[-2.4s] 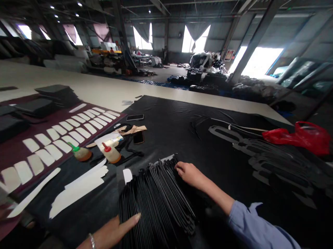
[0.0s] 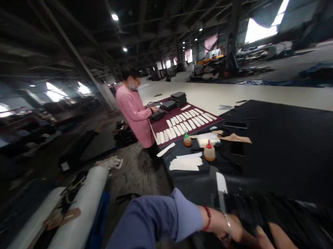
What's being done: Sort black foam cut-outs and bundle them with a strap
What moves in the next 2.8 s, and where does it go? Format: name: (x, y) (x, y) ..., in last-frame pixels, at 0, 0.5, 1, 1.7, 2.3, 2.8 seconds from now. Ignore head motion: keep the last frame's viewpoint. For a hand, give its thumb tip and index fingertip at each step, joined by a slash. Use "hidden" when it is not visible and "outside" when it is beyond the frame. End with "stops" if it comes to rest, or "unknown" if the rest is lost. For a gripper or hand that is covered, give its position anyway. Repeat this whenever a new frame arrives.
stack of black foam cut-outs: hidden hidden (293, 246) outside outside outside
black fabric strap: hidden hidden (293, 245) outside outside (293, 245)

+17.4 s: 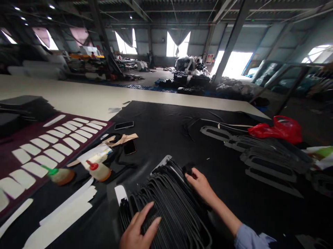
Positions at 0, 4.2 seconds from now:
stack of black foam cut-outs: (165, 207) (152, 214)
black fabric strap: (188, 170) (179, 193)
left hand: (156, 219)/(153, 203) outside
right hand: (186, 174)/(189, 179) (148, 248)/(150, 244)

